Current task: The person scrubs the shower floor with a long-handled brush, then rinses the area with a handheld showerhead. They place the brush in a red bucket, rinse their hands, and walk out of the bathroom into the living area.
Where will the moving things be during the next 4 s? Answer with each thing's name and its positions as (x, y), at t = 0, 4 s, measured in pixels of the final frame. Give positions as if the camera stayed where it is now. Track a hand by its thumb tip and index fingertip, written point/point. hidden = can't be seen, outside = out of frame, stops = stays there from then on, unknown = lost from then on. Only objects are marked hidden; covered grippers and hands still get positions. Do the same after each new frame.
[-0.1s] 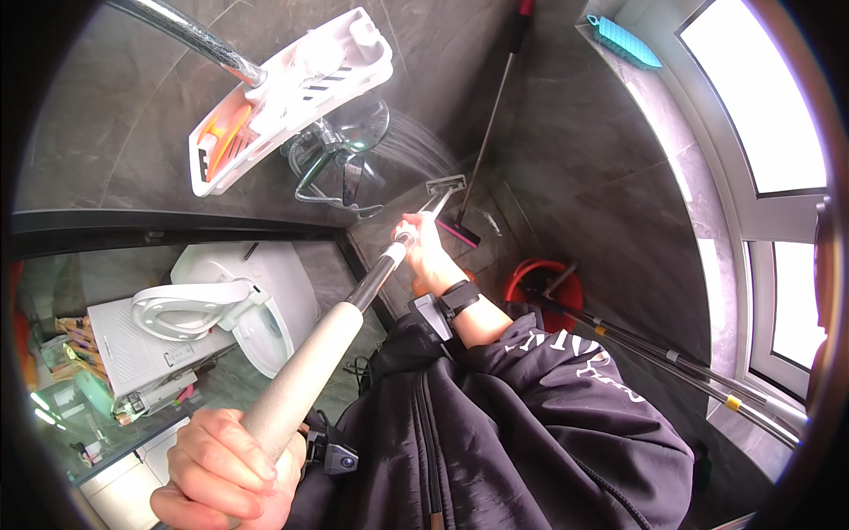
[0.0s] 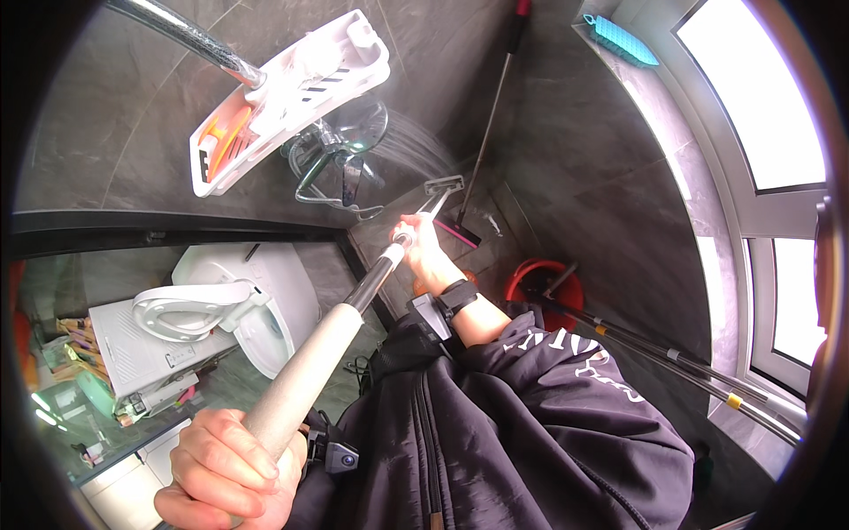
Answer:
flat mop with steel pole and grey grip: (386, 264) (341, 265)

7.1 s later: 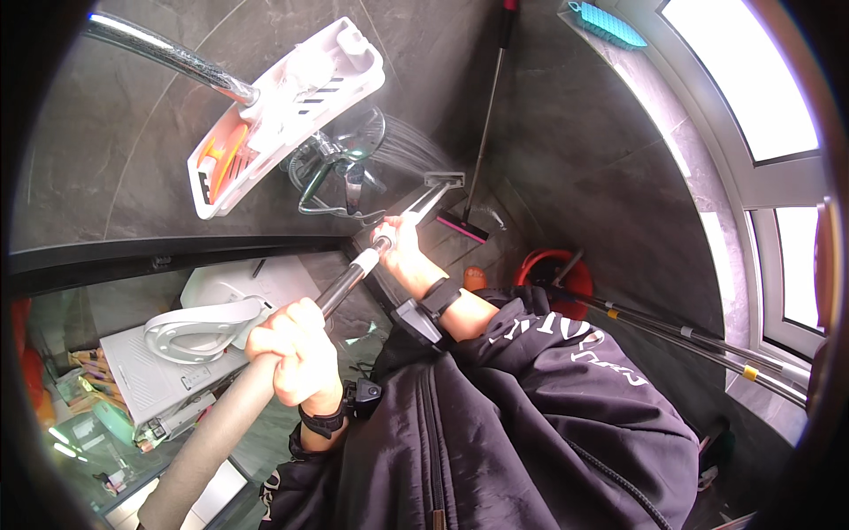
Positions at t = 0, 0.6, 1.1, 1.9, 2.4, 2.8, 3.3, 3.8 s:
flat mop with steel pole and grey grip: (359, 269) (360, 280) (340, 287) (348, 272) (353, 262) (359, 259) (361, 275) (359, 283)
left hand: (292, 353)/(288, 350) (254, 418)/(256, 419) (147, 521)/(153, 510) (209, 459)/(211, 444) (259, 370)/(259, 361) (290, 340)/(285, 335) (292, 378)/(286, 372) (292, 387)/(285, 380)
right hand: (390, 216)/(389, 220) (405, 212)/(405, 215) (406, 205)/(406, 208) (396, 206)/(398, 209) (389, 216)/(390, 220) (389, 215)/(388, 218) (383, 227)/(385, 233) (387, 234)/(386, 237)

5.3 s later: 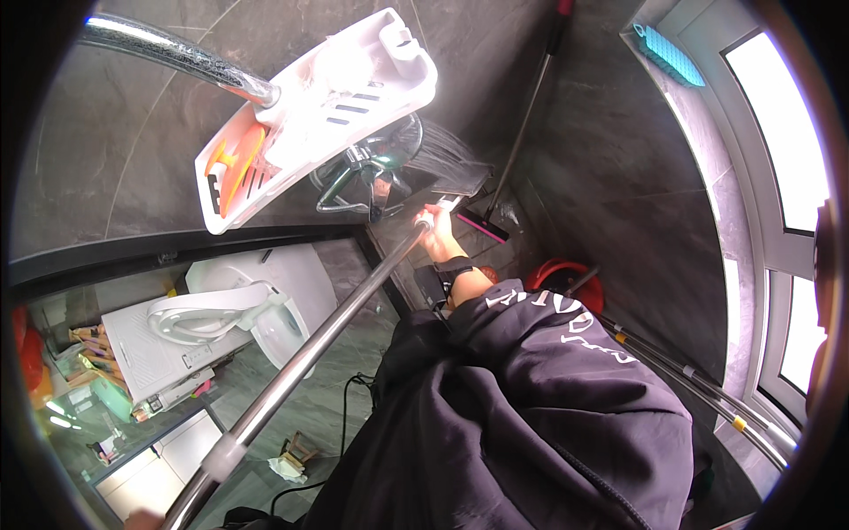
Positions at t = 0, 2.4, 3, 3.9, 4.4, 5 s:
flat mop with steel pole and grey grip: (344, 314) (356, 333) (366, 314) (371, 319) (355, 331) (361, 337)
right hand: (425, 205)/(427, 208) (426, 215)/(427, 217) (408, 230)/(410, 234) (428, 224)/(427, 228) (429, 218)/(428, 220) (437, 215)/(438, 217)

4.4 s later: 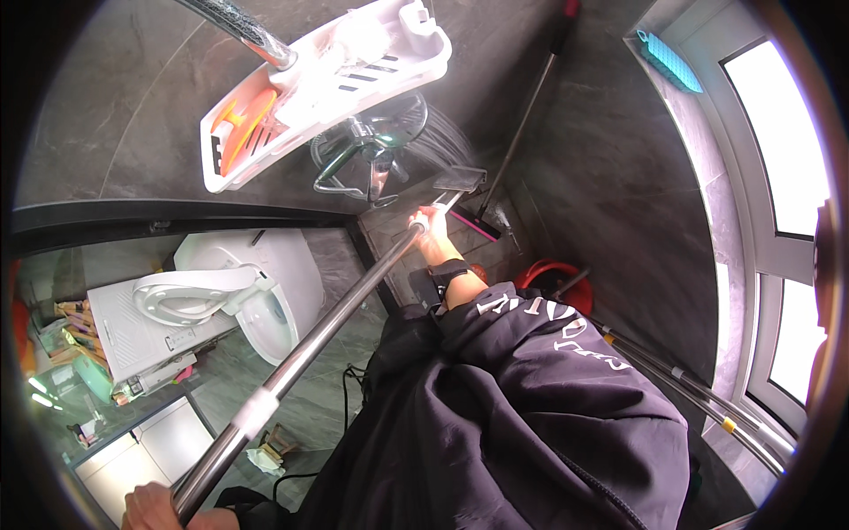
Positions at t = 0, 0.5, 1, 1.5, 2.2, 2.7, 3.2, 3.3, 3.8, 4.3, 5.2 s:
flat mop with steel pole and grey grip: (346, 305) (352, 310) (372, 289) (383, 266) (366, 292) (346, 306) (342, 303) (347, 299) (363, 274) (382, 263) (381, 281)
right hand: (423, 207)/(423, 209) (432, 204)/(433, 206) (419, 207)/(421, 209) (410, 216)/(410, 221) (418, 206)/(416, 209) (421, 204)/(420, 206) (424, 203)/(424, 206) (421, 205)/(421, 207) (406, 210)/(406, 214) (408, 214)/(409, 218) (413, 222)/(411, 224)

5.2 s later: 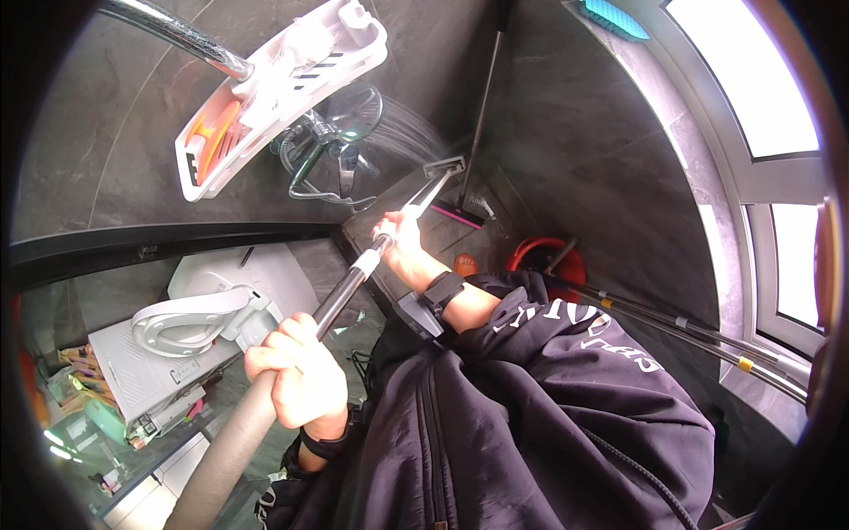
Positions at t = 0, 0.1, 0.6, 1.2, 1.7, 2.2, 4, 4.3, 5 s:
flat mop with steel pole and grey grip: (362, 269) (365, 264) (380, 254) (375, 254) (384, 259) (382, 265) (318, 284) (330, 268) (350, 259)
left hand: (294, 371)/(284, 365) (300, 373)/(289, 367) (289, 420)/(270, 410) (208, 467)/(224, 440) (293, 514)/(285, 465) (332, 501)/(312, 472) unknown
right hand: (389, 213)/(388, 215) (391, 210)/(388, 213) (398, 201)/(399, 205) (397, 199)/(400, 203) (401, 204)/(402, 208) (405, 205)/(410, 216) (384, 200)/(383, 202) (376, 206)/(377, 211) (386, 199)/(385, 204)

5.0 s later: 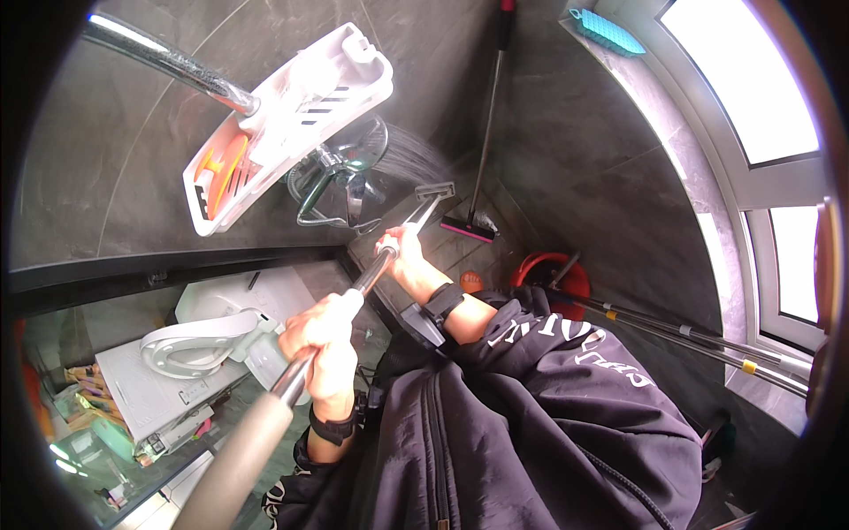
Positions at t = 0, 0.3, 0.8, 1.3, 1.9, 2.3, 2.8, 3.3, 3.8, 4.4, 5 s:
flat mop with steel pole and grey grip: (361, 288) (349, 299) (346, 311) (349, 304) (364, 273) (362, 272) (370, 267) (372, 274) (366, 289) (343, 314) (323, 328)
left hand: (336, 336)/(335, 344) (299, 426)/(293, 421) (227, 529)/(223, 529) (241, 487)/(256, 485) (346, 292)/(342, 301) (338, 286)/(333, 299) (378, 271)/(374, 279) (350, 300)/(347, 310) (338, 359)/(325, 367) (242, 506)/(246, 509) outside
right hand: (393, 225)/(391, 230) (393, 212)/(393, 216) (407, 210)/(407, 213) (401, 212)/(404, 215) (389, 218)/(390, 222) (393, 226)/(393, 230) (387, 222)/(388, 226) (386, 228)/(388, 233) (396, 220)/(397, 224) (398, 215)/(397, 219) (396, 213)/(395, 217)

